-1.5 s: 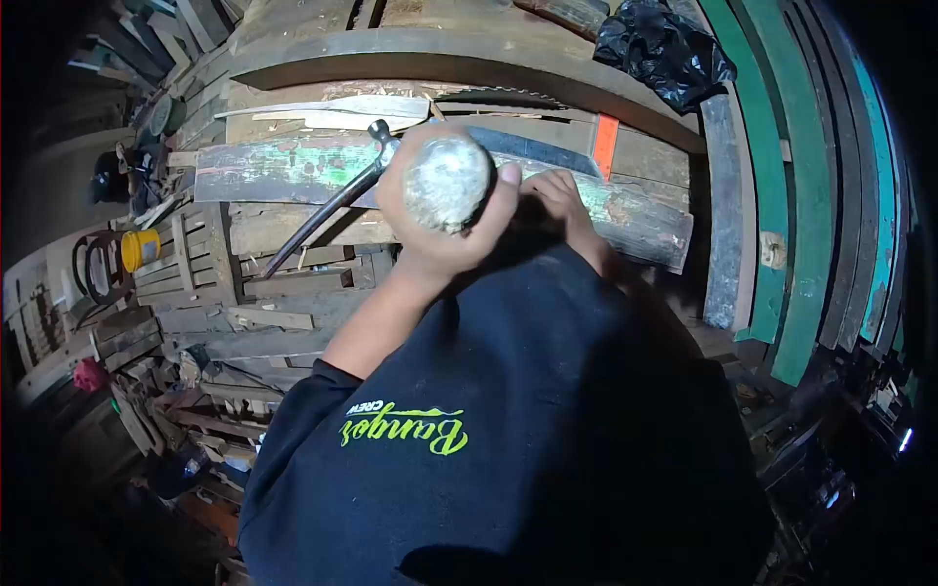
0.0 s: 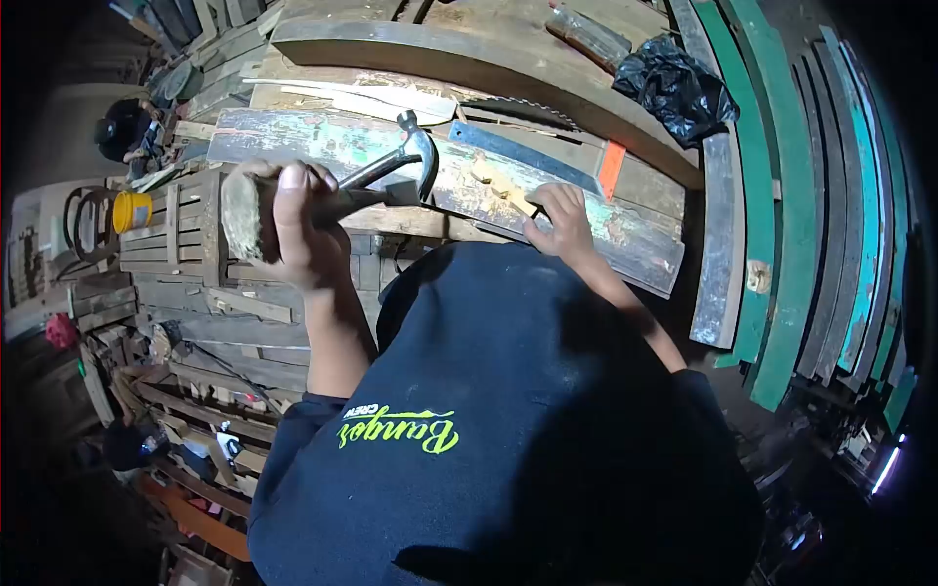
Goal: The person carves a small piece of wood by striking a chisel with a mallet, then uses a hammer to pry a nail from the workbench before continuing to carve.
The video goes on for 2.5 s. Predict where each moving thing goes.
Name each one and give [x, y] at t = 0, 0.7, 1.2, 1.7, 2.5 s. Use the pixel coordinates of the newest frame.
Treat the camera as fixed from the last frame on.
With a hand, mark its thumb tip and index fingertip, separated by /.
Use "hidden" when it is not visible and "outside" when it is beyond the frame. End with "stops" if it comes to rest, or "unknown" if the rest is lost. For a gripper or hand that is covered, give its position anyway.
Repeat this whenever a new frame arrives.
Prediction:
chisel with worn wooden handle: [293, 209] [274, 256] [315, 269] [389, 286] [554, 330]
small carved wood piece: [506, 189] [504, 187] [510, 182] [521, 202] [532, 205]
left hand: [283, 174]/[275, 163] [306, 226]/[283, 211] [356, 256]/[334, 238] [445, 267]/[412, 251] [604, 314]/[571, 293]
right hand: [528, 222]/[530, 200] [513, 217]/[506, 204] [514, 202]/[524, 184] [530, 209]/[538, 203] [546, 207]/[546, 198]

